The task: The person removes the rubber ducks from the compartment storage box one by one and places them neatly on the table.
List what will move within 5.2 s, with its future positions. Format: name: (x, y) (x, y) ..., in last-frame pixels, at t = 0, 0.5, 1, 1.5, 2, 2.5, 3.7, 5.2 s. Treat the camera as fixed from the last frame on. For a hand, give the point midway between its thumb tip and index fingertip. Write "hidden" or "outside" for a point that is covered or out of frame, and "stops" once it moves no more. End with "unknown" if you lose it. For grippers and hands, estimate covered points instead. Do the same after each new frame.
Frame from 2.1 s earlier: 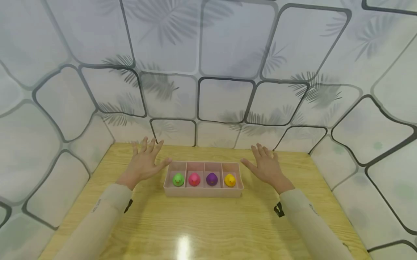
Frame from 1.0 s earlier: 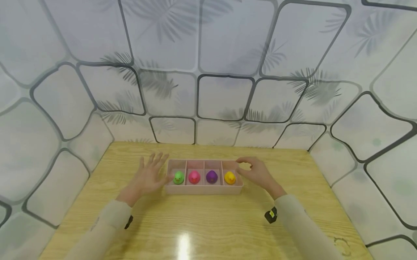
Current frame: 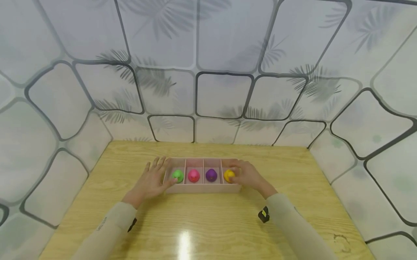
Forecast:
yellow rubber duck: (229, 176) (229, 176) (229, 176) (229, 175) (230, 175) (230, 173) (251, 165) (259, 173)
right hand: (229, 172) (229, 176) (228, 174) (227, 175) (227, 175) (225, 172) (249, 164) (258, 171)

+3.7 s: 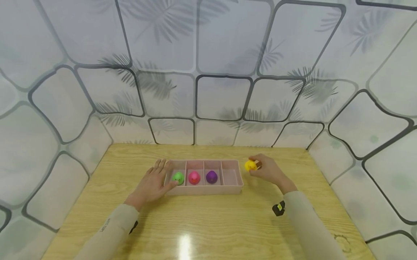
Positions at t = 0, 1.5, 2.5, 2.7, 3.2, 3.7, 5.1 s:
yellow rubber duck: (251, 166) (259, 174) stops
right hand: (249, 165) (258, 172) (258, 172) (256, 169) (245, 163) (233, 164) (214, 173)

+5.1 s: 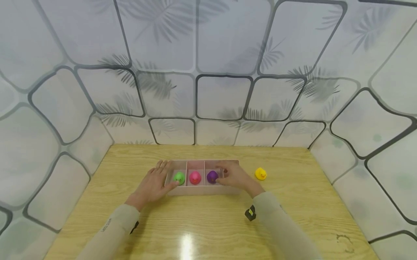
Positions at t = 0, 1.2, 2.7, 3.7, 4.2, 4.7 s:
purple rubber duck: (212, 177) (212, 176) (213, 176) (219, 166) (230, 162) (245, 161)
right hand: (215, 173) (212, 175) (211, 176) (218, 167) (229, 164) (244, 161)

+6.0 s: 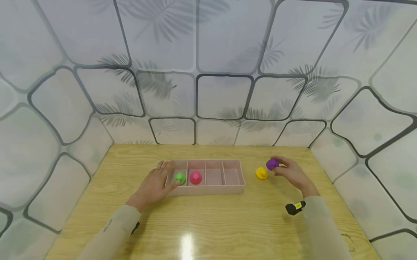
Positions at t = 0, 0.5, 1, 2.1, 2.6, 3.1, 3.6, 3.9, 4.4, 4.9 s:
purple rubber duck: (272, 165) (275, 170) stops
right hand: (272, 163) (274, 168) (273, 171) (274, 172) (275, 172) (279, 157) (257, 150) (245, 152) (232, 154) (220, 158)

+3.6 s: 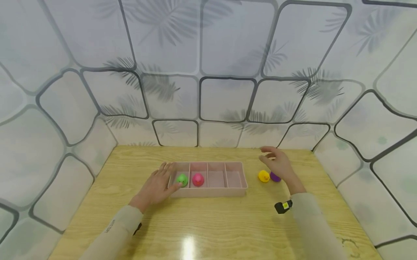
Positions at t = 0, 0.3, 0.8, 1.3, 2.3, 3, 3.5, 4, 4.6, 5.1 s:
right hand: (260, 152) (248, 155) (234, 156) (222, 160) (204, 170) (197, 175) stops

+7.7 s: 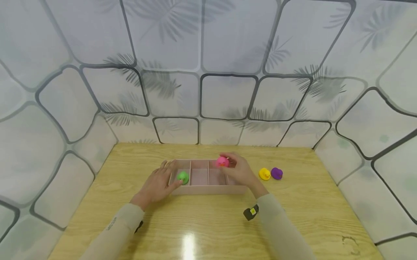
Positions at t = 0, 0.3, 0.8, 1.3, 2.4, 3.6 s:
pink rubber duck: (222, 162) (229, 161) (241, 159) (256, 160) (284, 162) (291, 168)
right hand: (219, 161) (227, 160) (238, 158) (253, 158) (283, 159) (290, 166)

